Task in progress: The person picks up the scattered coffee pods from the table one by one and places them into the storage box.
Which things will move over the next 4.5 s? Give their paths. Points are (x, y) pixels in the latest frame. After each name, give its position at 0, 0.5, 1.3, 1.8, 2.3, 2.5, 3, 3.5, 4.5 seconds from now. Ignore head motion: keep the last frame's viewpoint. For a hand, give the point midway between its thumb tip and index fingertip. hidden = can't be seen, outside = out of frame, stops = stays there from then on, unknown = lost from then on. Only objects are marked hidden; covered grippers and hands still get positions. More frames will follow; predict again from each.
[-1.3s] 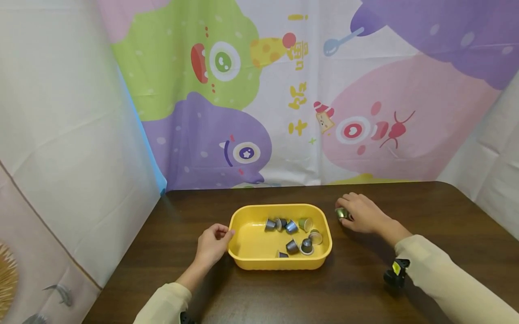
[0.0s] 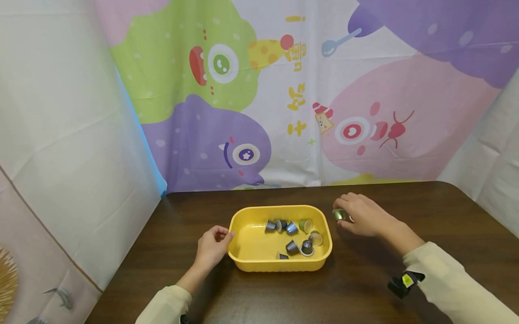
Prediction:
green coffee pod: (339, 214) (335, 214) (325, 215) (318, 219) (309, 215) (306, 216) (303, 234) stops
right hand: (331, 214) (328, 215) (316, 217) (309, 219) (301, 217) (297, 216) (290, 212) (303, 213) (342, 212)

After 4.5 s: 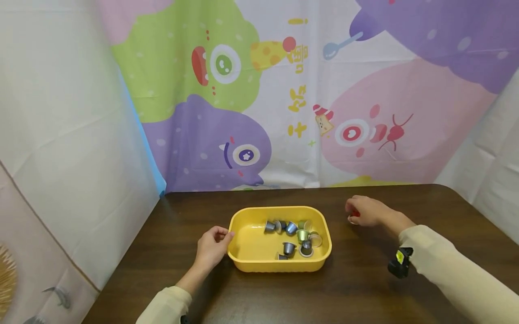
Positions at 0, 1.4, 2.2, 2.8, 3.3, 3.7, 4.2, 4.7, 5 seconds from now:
red coffee pod: (354, 213) (354, 218) (354, 217) (354, 217) (355, 217) (355, 217) (356, 219) (360, 220) (360, 222)
right hand: (341, 213) (347, 218) (346, 218) (346, 217) (345, 217) (346, 216) (347, 218) (351, 221) (350, 222)

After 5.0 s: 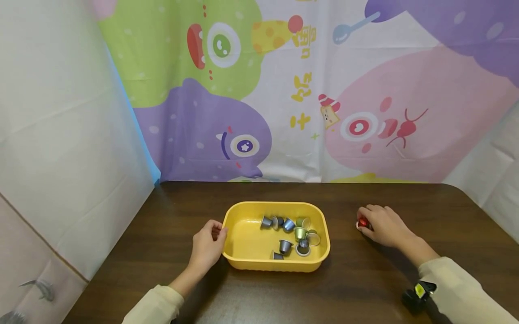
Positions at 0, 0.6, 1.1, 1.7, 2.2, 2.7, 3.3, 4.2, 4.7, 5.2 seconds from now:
red coffee pod: (362, 222) (358, 223) (354, 225) (350, 225) (347, 225) (343, 223) (334, 222) (316, 218) (307, 218) (303, 217)
right hand: (352, 221) (348, 223) (343, 224) (339, 226) (337, 225) (333, 223) (324, 222) (306, 219) (298, 220) (294, 219)

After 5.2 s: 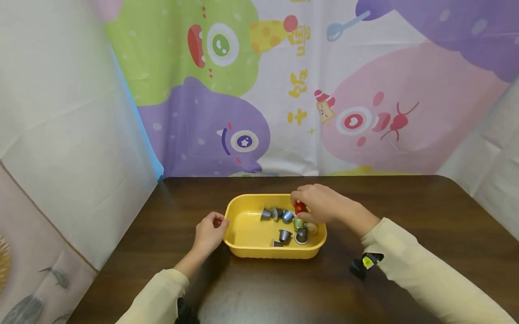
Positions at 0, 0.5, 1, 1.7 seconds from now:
red coffee pod: (300, 208) (296, 209) (287, 206) (273, 202)
right hand: (292, 210) (288, 211) (279, 208) (267, 206)

